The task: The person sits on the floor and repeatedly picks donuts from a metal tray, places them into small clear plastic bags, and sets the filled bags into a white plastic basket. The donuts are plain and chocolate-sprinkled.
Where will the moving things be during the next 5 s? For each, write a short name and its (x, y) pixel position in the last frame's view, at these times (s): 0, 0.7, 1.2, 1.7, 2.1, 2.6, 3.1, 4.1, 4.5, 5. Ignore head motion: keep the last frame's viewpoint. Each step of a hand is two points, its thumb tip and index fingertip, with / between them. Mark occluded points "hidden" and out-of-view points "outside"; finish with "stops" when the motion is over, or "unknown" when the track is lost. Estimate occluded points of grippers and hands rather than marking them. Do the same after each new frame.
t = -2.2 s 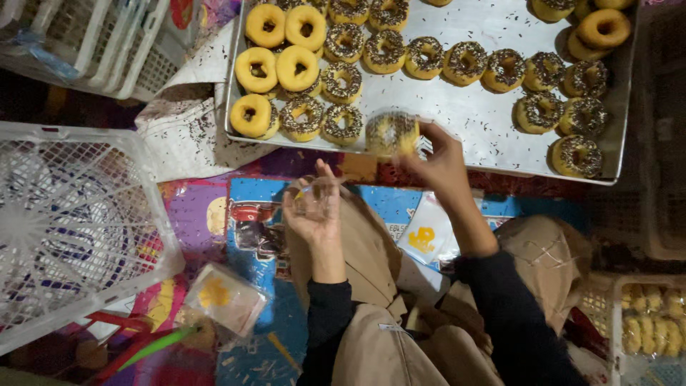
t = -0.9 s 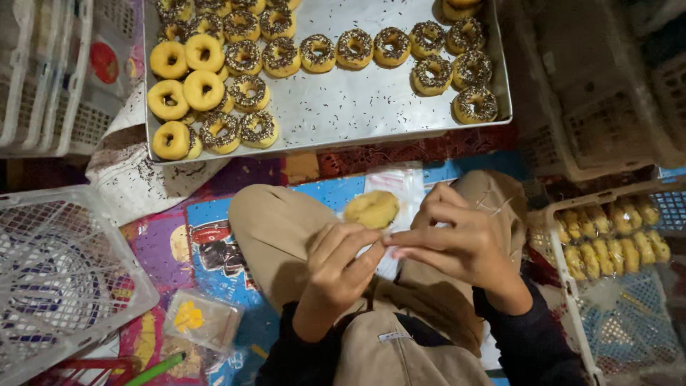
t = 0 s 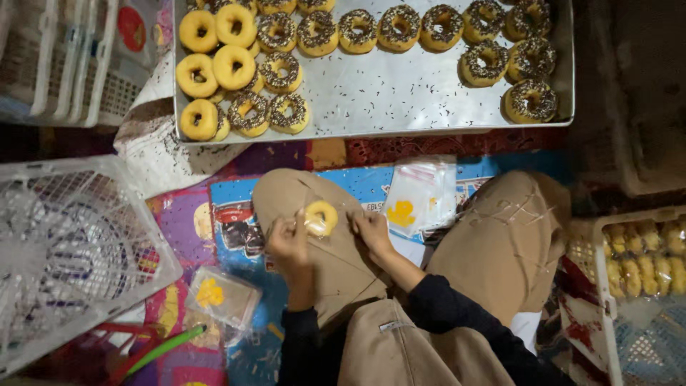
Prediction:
chocolate-sprinkled donut: (319, 218) (364, 164) (364, 164) (364, 164) (364, 164) (364, 164) (364, 164) (364, 164) hidden hidden
chocolate-sprinkled donut: (288, 113) (288, 113) (288, 113) (301, 115) (319, 177) (387, 236) (424, 230) (341, 198) (371, 163) (373, 169)
clear plastic bag with yellow logo: (320, 221) (364, 165) (364, 165) (364, 165) (364, 165) (364, 165) (364, 165) (364, 165) hidden hidden
clear plastic bag with yellow logo: (416, 200) (416, 196) (302, 182) (264, 187) (316, 178) (382, 236) (422, 233) (342, 202) (371, 166) (373, 171)
clear plastic bag with yellow logo: hidden hidden hidden (418, 190) (418, 190) (418, 190) (418, 190) (418, 190) (410, 197) (395, 190)
left hand: (301, 212)/(302, 220) (403, 183)/(384, 168) (268, 177)/(292, 153) (228, 189)/(243, 170) (278, 177)/(286, 150) (332, 197)/(337, 186) (432, 252)/(427, 253) (325, 194)/(321, 201) (360, 163)/(348, 156) (443, 215)/(447, 209)
right hand: (354, 210)/(352, 221) (407, 203)/(409, 196) (326, 214)/(321, 199) (311, 137)/(311, 102) (344, 203)/(335, 164) (395, 238)/(383, 226) (434, 267)/(434, 259) (381, 203)/(390, 207) (403, 203)/(407, 190) (417, 219)/(416, 213)

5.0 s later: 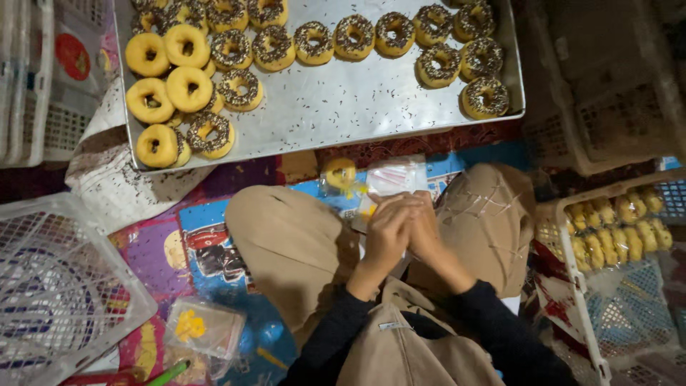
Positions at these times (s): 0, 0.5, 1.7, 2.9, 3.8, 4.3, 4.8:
chocolate-sprinkled donut: hidden hidden hidden hidden hidden (410, 206) (518, 305)
chocolate-sprinkled donut: (340, 173) (340, 173) (340, 173) (340, 173) (383, 183) (409, 189) (533, 292)
chocolate-sprinkled donut: (437, 65) (437, 65) (334, 197) (365, 274) (345, 173) (398, 176) (529, 275)
clear plastic bag with yellow logo: hidden hidden hidden hidden hidden (410, 206) (518, 305)
clear plastic bag with yellow logo: (340, 175) (340, 175) (340, 175) (340, 175) (383, 184) (409, 189) (533, 292)
clear plastic bag with yellow logo: (364, 193) (415, 166) (325, 207) (368, 290) (345, 176) (401, 176) (536, 275)
left hand: (414, 212)/(418, 205) (382, 227)/(386, 198) (310, 199)/(302, 165) (343, 264)/(339, 262) (339, 172)/(326, 176) (403, 198)/(378, 167) (518, 316)/(519, 244)
right hand: (392, 217)/(390, 212) (386, 215)/(392, 174) (357, 236)/(350, 188) (459, 182)/(467, 161) (355, 170)/(368, 170) (393, 221)/(412, 174) (494, 303)/(541, 269)

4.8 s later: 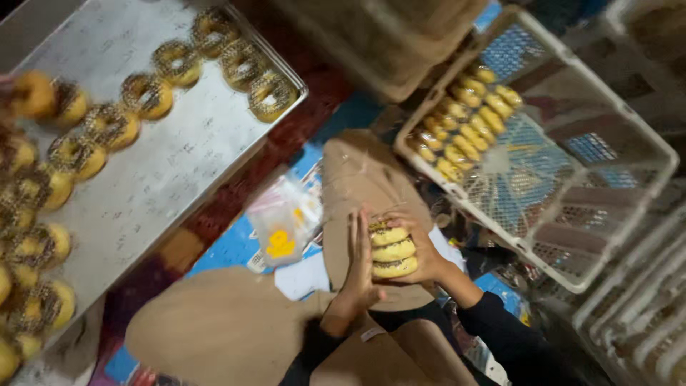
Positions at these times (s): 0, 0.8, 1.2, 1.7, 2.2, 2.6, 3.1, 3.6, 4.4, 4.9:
chocolate-sprinkled donut: (394, 267) (462, 187) (490, 189) (490, 189) hidden hidden hidden hidden hidden hidden
chocolate-sprinkled donut: (392, 251) (467, 177) (484, 182) (484, 182) hidden hidden hidden hidden hidden hidden
chocolate-sprinkled donut: (388, 234) (475, 166) (478, 177) (478, 177) hidden hidden hidden hidden hidden hidden
chocolate-sprinkled donut: (43, 246) (43, 246) (43, 246) (43, 246) (43, 246) (43, 246) (43, 246) (16, 268) (134, 357) (204, 338)
clear plastic bag with yellow logo: (394, 267) (462, 187) (490, 189) (490, 189) hidden hidden hidden hidden hidden hidden
clear plastic bag with yellow logo: (392, 251) (467, 177) (484, 182) (484, 182) hidden hidden hidden hidden hidden hidden
clear plastic bag with yellow logo: (388, 234) (475, 166) (478, 177) (478, 177) hidden hidden hidden hidden hidden hidden
clear plastic bag with yellow logo: (279, 225) (279, 225) (279, 225) (274, 229) (215, 260) (142, 305) (78, 374) outside (126, 366) (203, 348)
left hand: (387, 287)/(362, 215) (377, 224)/(377, 218) (160, 359)/(159, 352) outside (230, 273)/(213, 250) (143, 323)/(107, 317) outside/(34, 385) outside (112, 377)/(93, 350) outside
right hand: (383, 275)/(391, 224) (472, 187)/(480, 158) (395, 231)/(375, 213) (269, 236)/(267, 226) (249, 270)/(220, 254) (185, 312)/(168, 307) outside (23, 292)/(4, 256) outside outside

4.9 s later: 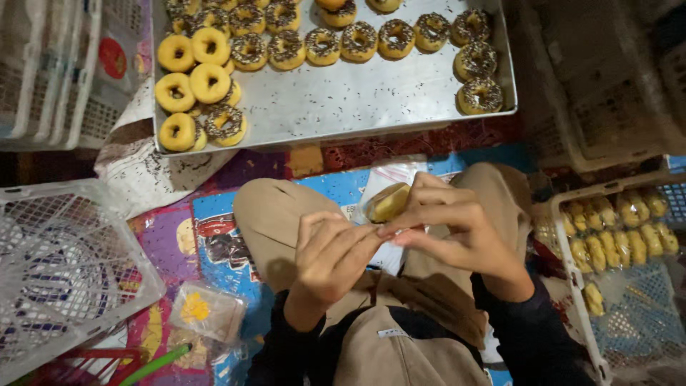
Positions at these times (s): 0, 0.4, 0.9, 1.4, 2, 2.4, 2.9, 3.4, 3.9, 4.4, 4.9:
chocolate-sprinkled donut: (388, 203) (361, 218) (363, 219) (330, 221) (305, 207) (333, 176) (328, 170) stops
chocolate-sprinkled donut: (225, 124) (225, 124) (225, 124) (225, 124) (225, 124) (225, 124) (225, 124) (225, 124) (217, 124) (274, 181) (295, 200)
clear plastic bag with yellow logo: (386, 207) (361, 220) (364, 221) (330, 221) (305, 210) (333, 178) (328, 171) stops
clear plastic bag with yellow logo: (394, 182) (394, 182) (394, 182) (394, 182) (394, 182) (380, 204) (398, 192) (376, 145) (180, 210) (239, 186) (250, 190)
left hand: (377, 243)/(376, 232) (357, 253)/(354, 238) (358, 255)/(362, 228) (290, 203)/(290, 203) (285, 198)/(281, 210) (319, 171)/(316, 176) (396, 206)/(375, 187) (374, 185)/(357, 156) (158, 225)/(167, 212) (209, 191)/(226, 177) (249, 194)/(227, 161)
right hand: (393, 245)/(386, 225) (424, 219)/(415, 206) (372, 231)/(369, 217) (449, 185)/(454, 195) (321, 204)/(324, 217) (384, 208)/(393, 190) (402, 177)/(397, 179) (366, 170)/(361, 128) (235, 140)/(224, 98) (297, 197)/(291, 159) (321, 215)/(320, 183)

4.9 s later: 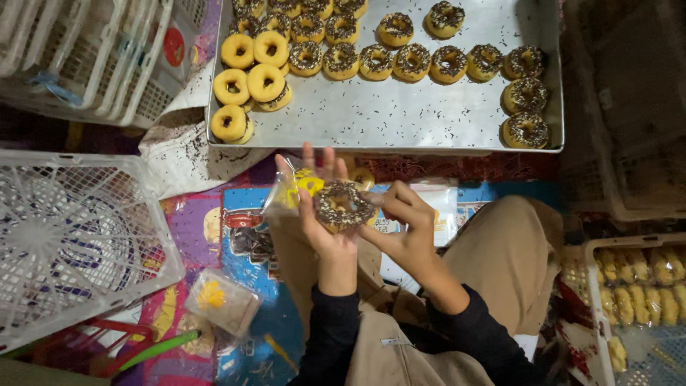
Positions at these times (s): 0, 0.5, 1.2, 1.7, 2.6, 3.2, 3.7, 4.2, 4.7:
chocolate-sprinkled donut: (343, 206) (355, 198) (417, 215) (380, 250) (334, 189) (364, 180) (370, 179) stops
clear plastic bag with yellow logo: (304, 191) (348, 200) (425, 221) (383, 250) (335, 192) (363, 183) stops
clear plastic bag with yellow logo: (434, 209) (434, 209) (434, 209) (434, 209) (434, 209) (427, 215) (442, 207) (361, 189) (359, 196)
left hand: (300, 194)/(281, 160) (355, 208)/(349, 152) (409, 260)/(409, 254) (357, 224)/(355, 227) (323, 201)/(316, 206) (358, 178)/(346, 180) (468, 215)/(470, 213) (339, 181)/(348, 179) (333, 182)/(343, 174)
right hand: (363, 224)/(368, 194) (381, 221)/(386, 202) (433, 262)/(425, 243) (494, 211)/(493, 203) (353, 202)/(356, 209) (420, 210)/(419, 200) (452, 228)/(450, 208) (538, 147)/(546, 122) (535, 142)/(546, 108)

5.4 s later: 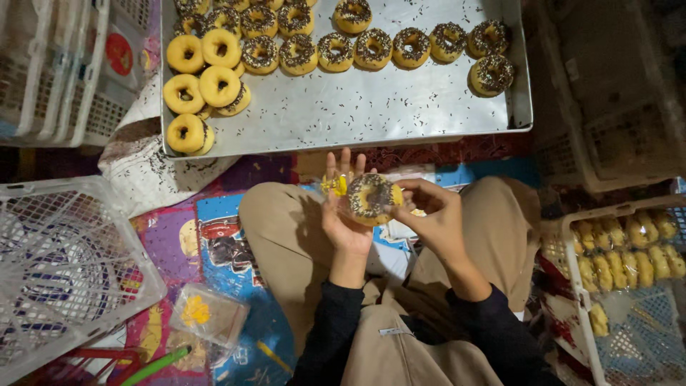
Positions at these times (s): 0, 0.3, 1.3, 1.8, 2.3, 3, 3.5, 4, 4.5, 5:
chocolate-sprinkled donut: hidden hidden hidden hidden hidden hidden hidden hidden (653, 276) (624, 287)
chocolate-sprinkled donut: (344, 174) (344, 174) (344, 174) (344, 174) (344, 174) (344, 174) (428, 198) (532, 228) (666, 266) (640, 282)
chocolate-sprinkled donut: (372, 198) (361, 201) (395, 230) (344, 248) (319, 227) (365, 199) (343, 184) (358, 185) (658, 259) (644, 277)
clear plastic bag with yellow logo: hidden hidden hidden hidden hidden hidden hidden hidden (653, 277) (624, 287)
clear plastic bag with yellow logo: (342, 180) (342, 180) (342, 180) (342, 180) (342, 180) (342, 180) (421, 202) (523, 230) (655, 267) (634, 282)
clear plastic bag with yellow logo: (343, 188) (322, 182) (391, 232) (345, 246) (320, 229) (365, 202) (343, 186) (359, 185) (639, 261) (633, 279)
left hand: (331, 190)/(330, 154) (326, 190)/(334, 153) (376, 247)/(377, 237) (321, 219)/(325, 211) (306, 225)/(304, 232) (346, 200)/(337, 197) (333, 182)/(319, 183) (352, 171)/(346, 180) (462, 234)/(474, 212) (392, 203)/(407, 205)
right hand: (388, 208)/(393, 186) (376, 226)/(387, 190) (416, 231)/(401, 222) (465, 201)/(476, 176) (338, 221)/(336, 234) (393, 216)/(388, 215) (461, 204)/(480, 172) (350, 180)/(350, 178) (606, 282)/(677, 262) (597, 278)/(663, 278)

